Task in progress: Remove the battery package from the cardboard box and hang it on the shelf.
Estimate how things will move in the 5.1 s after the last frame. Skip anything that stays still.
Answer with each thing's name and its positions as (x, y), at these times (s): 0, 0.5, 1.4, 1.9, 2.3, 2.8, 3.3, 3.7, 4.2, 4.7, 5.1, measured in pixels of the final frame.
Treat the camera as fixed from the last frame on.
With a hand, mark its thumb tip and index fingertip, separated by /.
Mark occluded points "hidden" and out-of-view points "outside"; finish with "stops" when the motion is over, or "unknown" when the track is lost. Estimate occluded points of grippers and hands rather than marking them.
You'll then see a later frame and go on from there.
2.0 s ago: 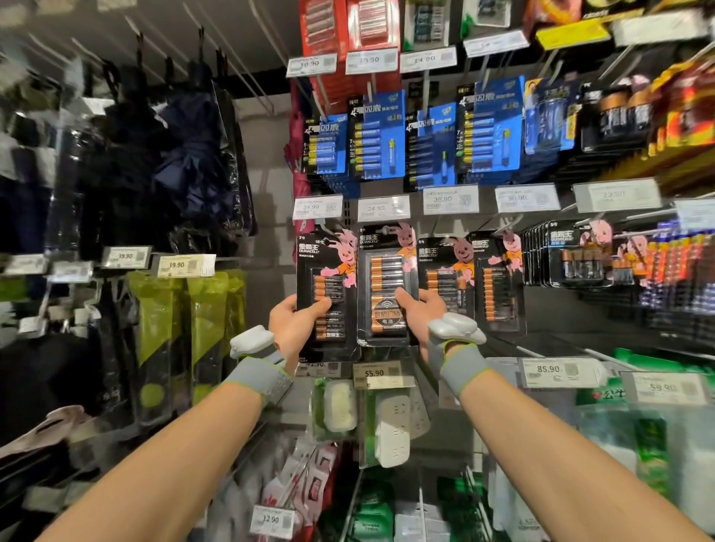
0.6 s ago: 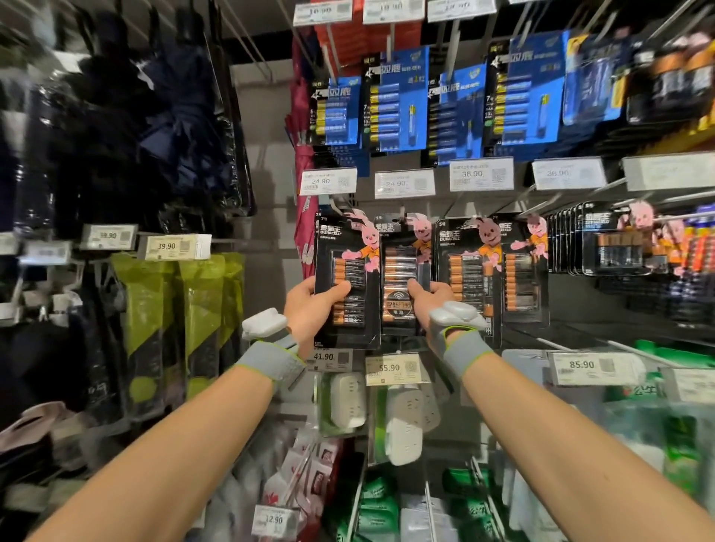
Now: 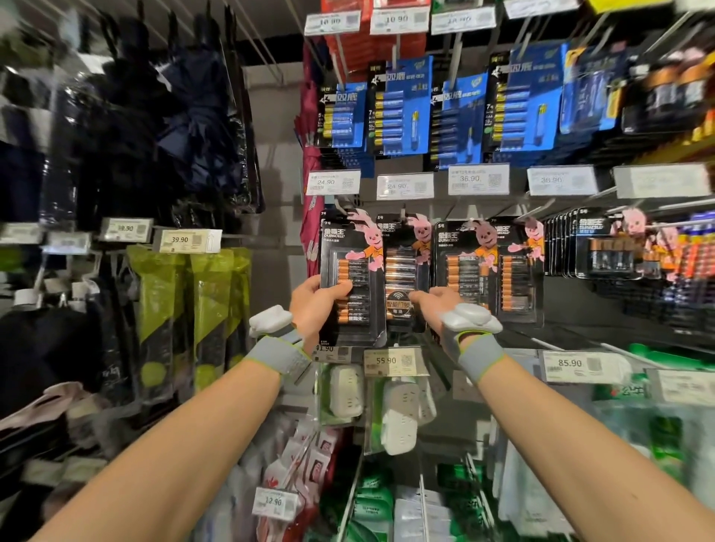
black AAA battery pack with pink bunny: (353, 282) (355, 281) (334, 261) (337, 264) (340, 264) (342, 264) (338, 271) (338, 271) hidden hidden hidden
left hand: (351, 287)/(346, 280) (348, 282)/(347, 277) (324, 253)/(319, 248) (329, 260)/(319, 260) (330, 262)/(314, 267) (332, 267)/(314, 272) (323, 333)/(324, 334) outside outside outside outside
right hand: (411, 290)/(429, 289) (362, 283)/(381, 300) (344, 258)/(347, 267) (345, 263)/(357, 283) (350, 264)/(360, 280) (359, 281)/(364, 276) (372, 340)/(367, 346) outside outside outside unknown

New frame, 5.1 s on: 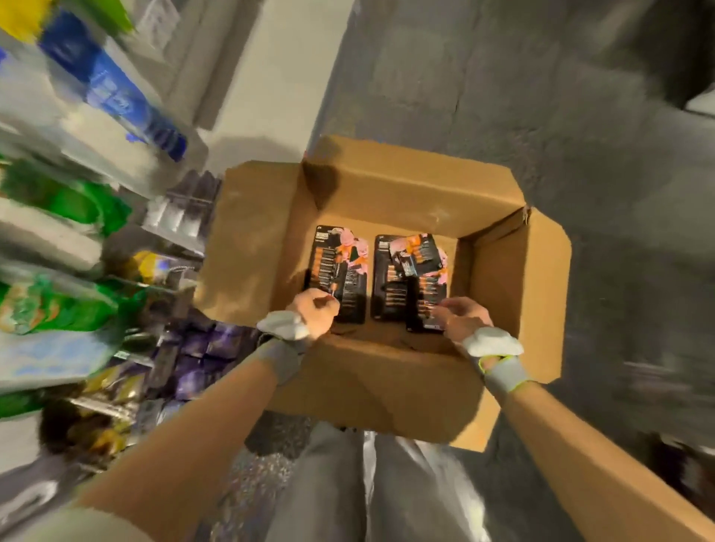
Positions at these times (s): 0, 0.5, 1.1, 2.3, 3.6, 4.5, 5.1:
small four-battery pack: (416, 255) (416, 255) (414, 254) (381, 276) (337, 277) (353, 285) (359, 282)
black AAA battery pack with pink bunny: (428, 293) (428, 293) (428, 293) (427, 288) (392, 281) (402, 280) (402, 290)
large black AA battery pack: (326, 263) (326, 263) (326, 263) (326, 263) (326, 263) (363, 268) (365, 273)
left hand: (341, 307)/(333, 308) (370, 275)/(371, 276) (361, 280)/(363, 280) (368, 273)/(368, 267) (335, 258)/(331, 267) (354, 265)/(340, 275) (374, 288)/(341, 271)
right hand: (430, 308)/(434, 310) (444, 277)/(450, 281) (414, 253)/(437, 251) (425, 290)/(456, 288) (386, 288)/(402, 282) (389, 284)/(401, 281) (398, 299)/(409, 294)

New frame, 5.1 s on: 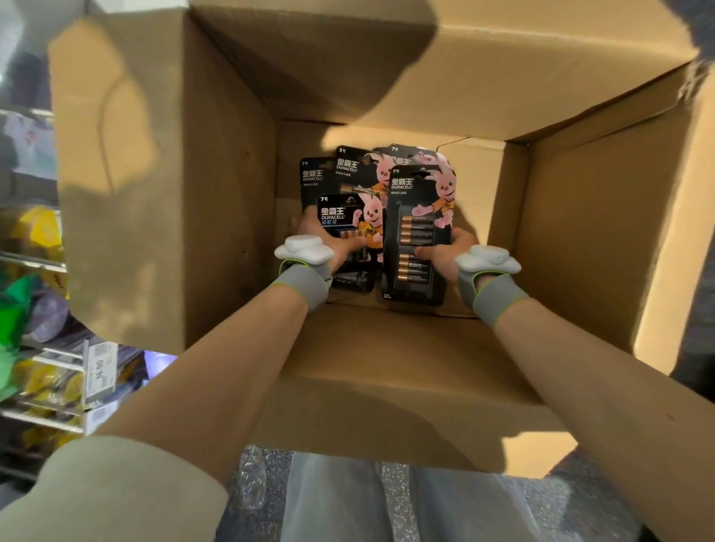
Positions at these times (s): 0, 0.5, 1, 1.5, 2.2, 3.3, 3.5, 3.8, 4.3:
small four-battery pack: (351, 229) (358, 230) (316, 207) (18, 345) hidden hidden hidden hidden hidden
black AAA battery pack with pink bunny: (417, 235) (419, 232) (415, 197) (224, 229) hidden hidden hidden hidden hidden
large black AA battery pack: (360, 212) (363, 219) (318, 224) hidden hidden hidden hidden hidden hidden
left hand: (374, 239)/(324, 211) (376, 237)/(342, 231) (346, 228)/(310, 213) (123, 343)/(108, 298) unknown
right hand: (411, 249)/(427, 236) (416, 246)/(428, 231) (419, 219)/(426, 190) (263, 234)/(233, 158) unknown

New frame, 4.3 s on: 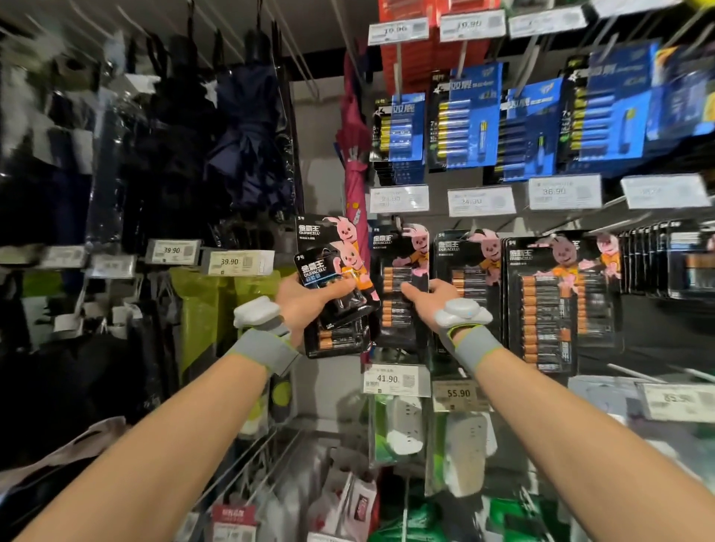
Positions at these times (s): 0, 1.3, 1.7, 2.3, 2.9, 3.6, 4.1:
small four-battery pack: (336, 282) (692, 343) outside outside outside outside outside
large black AA battery pack: (333, 288) (659, 358) outside outside outside outside (714, 299)
left hand: (356, 288)/(342, 277) outside/(683, 343) outside outside outside outside outside
right hand: (401, 282)/(415, 295) outside outside outside outside outside outside

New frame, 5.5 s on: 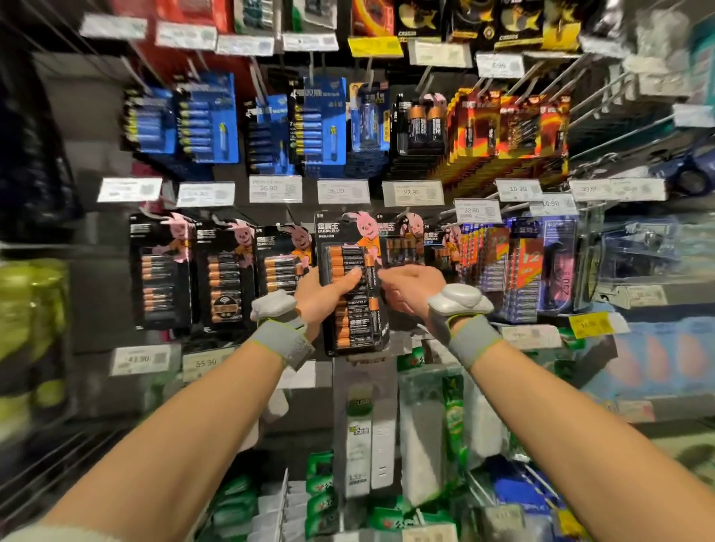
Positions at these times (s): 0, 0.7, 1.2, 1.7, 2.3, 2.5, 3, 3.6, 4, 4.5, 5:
large black AA battery pack: (352, 283) (307, 300) (242, 289) (262, 290) (313, 281) (308, 282) (295, 279) (281, 284) stops
left hand: (364, 270)/(357, 267) (307, 294)/(301, 295) (241, 302)/(238, 299) (258, 300)/(252, 298) (280, 313)/(272, 305) (268, 294)/(265, 299) (284, 302)/(274, 293) (271, 301)/(261, 295) (268, 299)/(262, 294) (270, 305)/(259, 299) (268, 307)/(255, 297)
right hand: (376, 275)/(380, 281) (316, 283)/(318, 289) (255, 287)/(266, 288) (271, 291)/(284, 292) (328, 279)/(337, 278) (324, 280)/(331, 281) (312, 281)/(318, 282) (289, 282)/(301, 284) (292, 282)/(307, 284) (288, 288)/(307, 285) (290, 305)/(307, 298)

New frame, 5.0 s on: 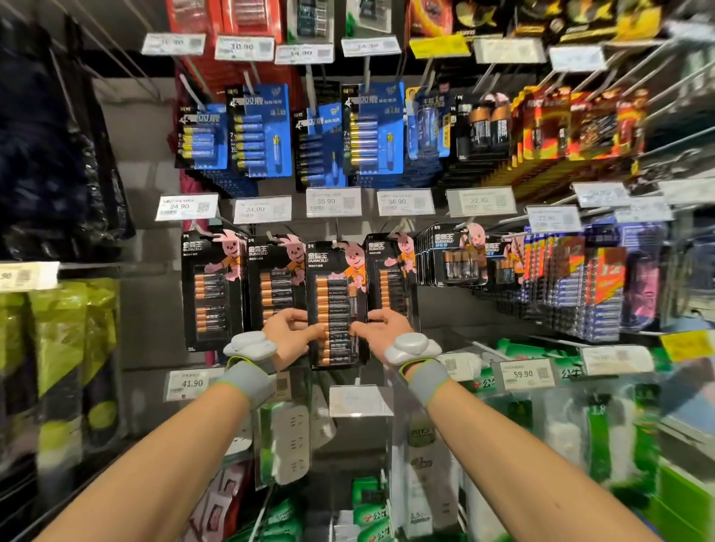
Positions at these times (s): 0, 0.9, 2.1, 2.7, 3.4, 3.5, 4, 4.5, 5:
left hand: (322, 327)/(307, 316) (396, 483)/(397, 483) outside outside outside outside outside outside outside
right hand: (346, 325)/(362, 317) (445, 485)/(448, 493) outside outside outside outside outside outside outside

